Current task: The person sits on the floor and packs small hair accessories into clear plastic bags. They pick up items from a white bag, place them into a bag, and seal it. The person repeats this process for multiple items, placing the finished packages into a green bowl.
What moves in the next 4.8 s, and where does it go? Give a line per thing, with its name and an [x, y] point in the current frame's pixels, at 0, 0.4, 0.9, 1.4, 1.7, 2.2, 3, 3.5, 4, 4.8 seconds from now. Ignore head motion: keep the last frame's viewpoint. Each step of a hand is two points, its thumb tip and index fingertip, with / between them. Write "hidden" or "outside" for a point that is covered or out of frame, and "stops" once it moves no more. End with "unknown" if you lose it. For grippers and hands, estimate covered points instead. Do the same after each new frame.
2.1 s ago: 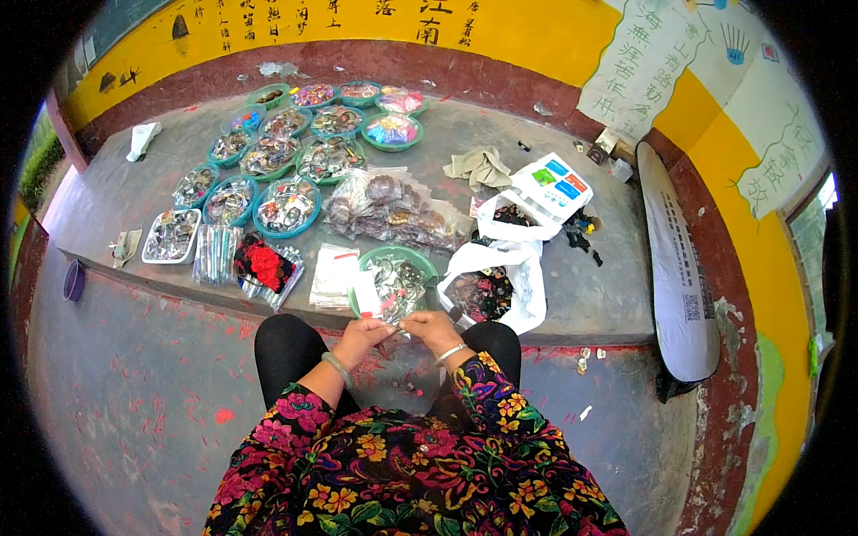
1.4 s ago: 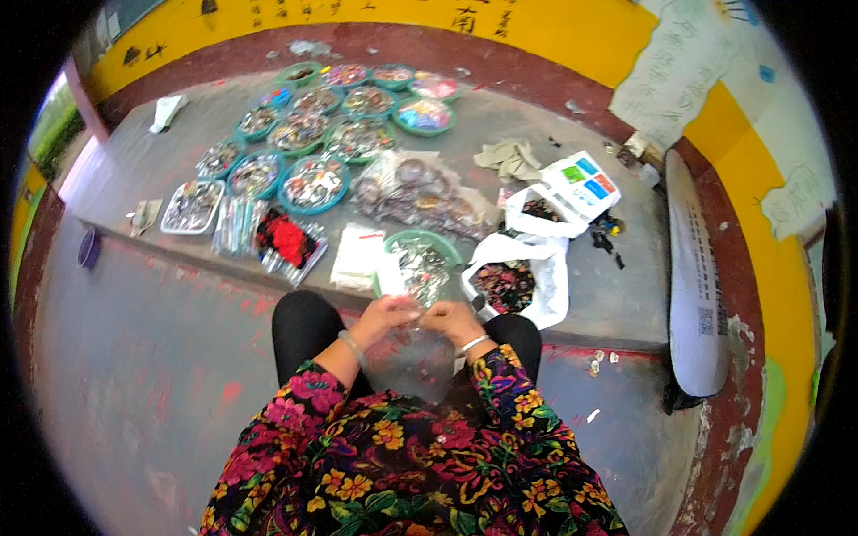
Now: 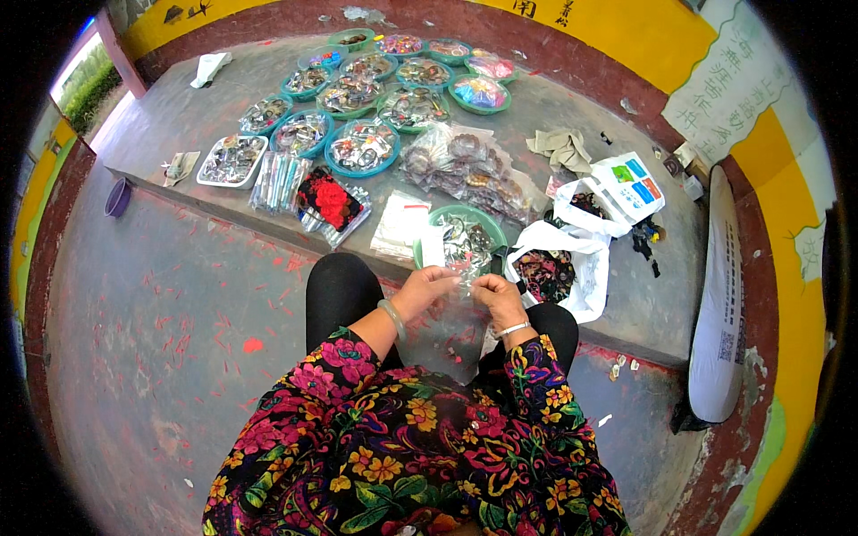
left hand: [456, 283]/[458, 282] [455, 290]/[457, 292] [456, 291]/[460, 290] [451, 280]/[453, 277] [440, 267]/[447, 271] [448, 288]/[453, 292] [454, 283]/[459, 290] [449, 277]/[454, 282] [453, 290]/[455, 292] [444, 276]/[446, 283]
right hand: [472, 291]/[472, 288] [470, 288]/[470, 286] [472, 288]/[473, 289] [474, 288]/[481, 290] [477, 292]/[478, 292] [468, 302]/[468, 296] [481, 283]/[477, 283] [479, 279]/[473, 279] [476, 280]/[467, 284] [488, 273]/[484, 271]

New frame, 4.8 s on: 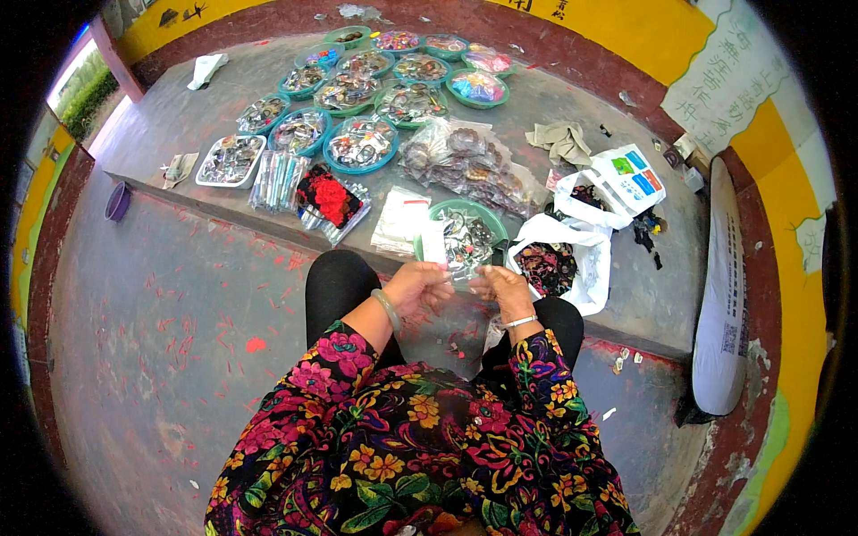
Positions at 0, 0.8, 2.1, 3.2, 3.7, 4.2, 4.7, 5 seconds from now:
small clear plastic bag: [463, 279] [458, 297] [463, 292] [464, 292] [464, 290] [464, 291] [461, 290] [465, 284]
left hand: [446, 271]/[448, 277] [452, 298]/[446, 295] [451, 300]/[451, 300] [456, 298]/[461, 296] [455, 299]/[462, 293] [455, 304]/[463, 296] [452, 299]/[458, 291] [454, 295]/[455, 282]
right hand: [490, 267]/[486, 264] [463, 308]/[464, 305] [474, 293]/[474, 289] [472, 294]/[472, 294] [473, 291]/[470, 293] [473, 293]/[469, 297] [474, 292]/[470, 290] [480, 287]/[478, 280]

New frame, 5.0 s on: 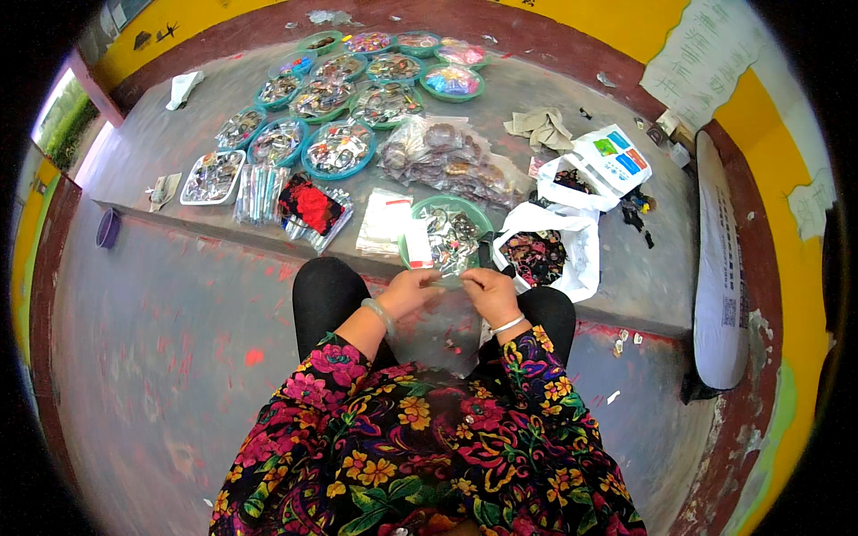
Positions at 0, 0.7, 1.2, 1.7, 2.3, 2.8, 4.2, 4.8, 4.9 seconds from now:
small clear plastic bag: [450, 280] [432, 274] [445, 273] [447, 274] [447, 275] stops
small pink hair accessory: hidden hidden hidden hidden [539, 271] [540, 248] [456, 263] [447, 273] [448, 273]
left hand: [441, 292]/[441, 279] [437, 278]/[440, 275] [435, 273]/[439, 268] [438, 277]/[441, 271] [443, 278]/[445, 274] [441, 280]/[446, 278] stops
right hand: [466, 282]/[464, 275] [442, 303]/[434, 277] [506, 267]/[502, 252] [535, 275]/[537, 271] [541, 266]/[541, 269] [550, 247]/[551, 242] [460, 270]/[464, 263] [453, 279]/[450, 270] [454, 280]/[450, 271]

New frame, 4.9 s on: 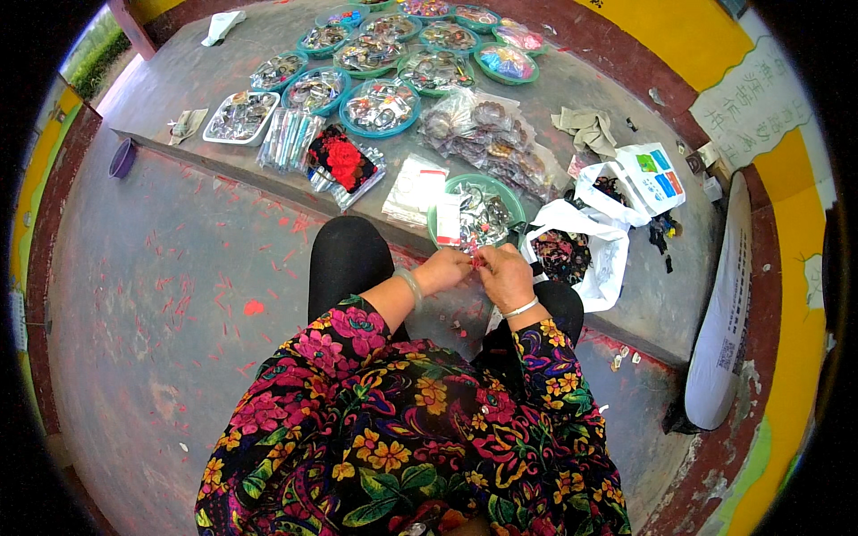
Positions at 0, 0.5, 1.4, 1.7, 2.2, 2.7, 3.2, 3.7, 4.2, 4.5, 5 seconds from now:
right hand: [482, 265]/[481, 255] [486, 263]/[489, 235] [491, 268]/[482, 245] [484, 272]/[475, 247] [490, 266]/[481, 239] [490, 267]/[483, 239] [489, 272]/[475, 248] [489, 267]/[481, 241] [494, 263]/[487, 237] [485, 273]/[473, 243] [490, 266]/[483, 240]

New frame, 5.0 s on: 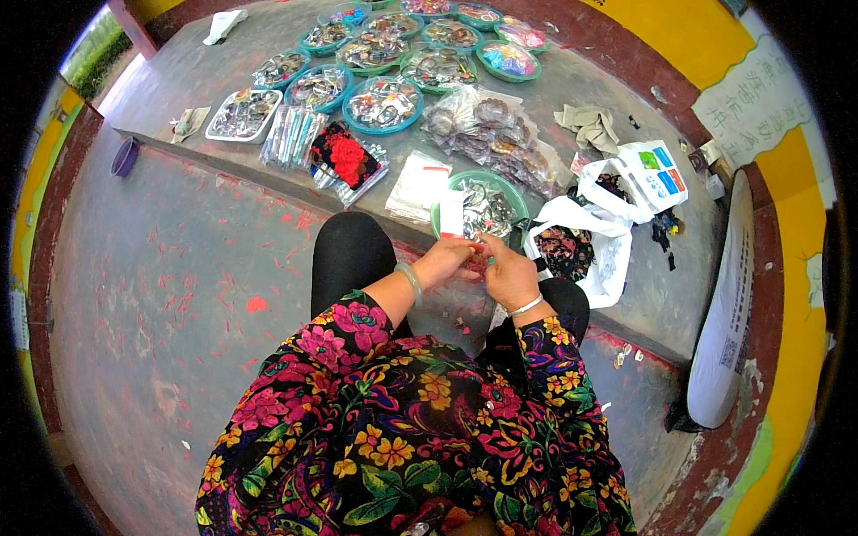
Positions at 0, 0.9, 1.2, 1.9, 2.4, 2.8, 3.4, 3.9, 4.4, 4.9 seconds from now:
small pink hair accessory: [479, 252] [479, 253] [476, 269] [478, 257] [479, 254] [480, 261] [482, 252] [483, 254] [476, 245] [482, 249]
left hand: [473, 248]/[483, 254] [471, 247]/[482, 255] [475, 255]/[484, 263] [472, 251]/[479, 259] [464, 238]/[477, 241] [469, 236]/[482, 238] [470, 243]/[477, 245] [471, 240]/[480, 242] [464, 235]/[473, 236] [467, 240]/[478, 242]
right hand: [495, 262]/[488, 236] [490, 264]/[484, 232] [487, 273]/[475, 245] [488, 266]/[479, 235] [491, 252]/[495, 238] [488, 252]/[487, 250] [490, 249]/[487, 249] [487, 250]/[484, 249] [479, 261]/[480, 261] [489, 247]/[488, 239]

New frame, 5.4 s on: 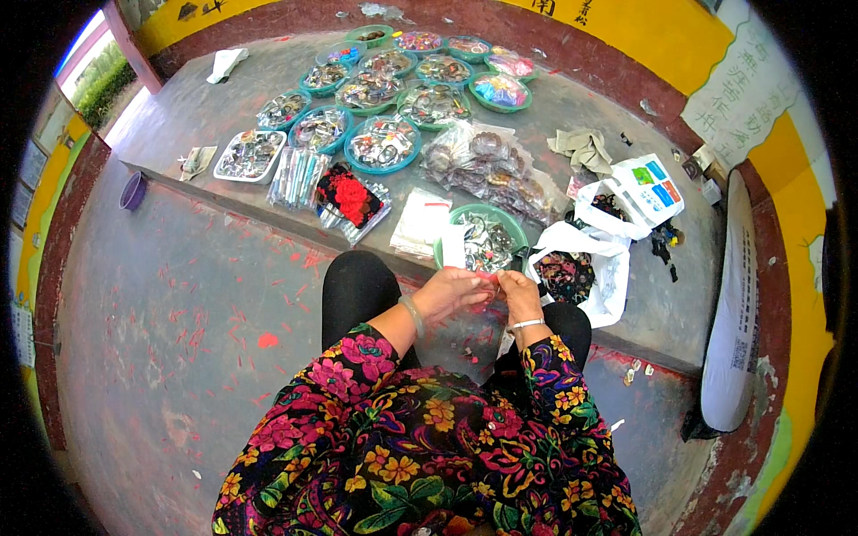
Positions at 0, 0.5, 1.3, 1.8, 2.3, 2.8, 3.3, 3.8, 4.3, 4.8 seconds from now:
small clear plastic bag: [489, 284] [480, 284] [478, 290] [480, 286] [478, 283] [451, 264] [454, 268] [453, 271] [459, 282] [474, 289]
small pink hair accessory: [489, 284] hidden hidden hidden [476, 285] [451, 264] [454, 270] [453, 273] [460, 286] [473, 295]
left hand: [476, 279]/[488, 282] [479, 284]/[490, 286] [477, 297]/[483, 293] [480, 295]/[482, 292] [471, 275]/[479, 278] [441, 252]/[451, 254] [444, 254]/[453, 255] [443, 255]/[452, 256] [444, 258]/[455, 261] [462, 267]/[475, 270]
right hand: [499, 272]/[494, 278] [485, 285]/[487, 281] [483, 292]/[488, 295] [487, 288]/[491, 287] [509, 271]/[507, 272] [478, 293]/[478, 292] [463, 324]/[458, 302] [490, 331]/[479, 310] [598, 418]/[604, 415] [617, 344]/[613, 346]

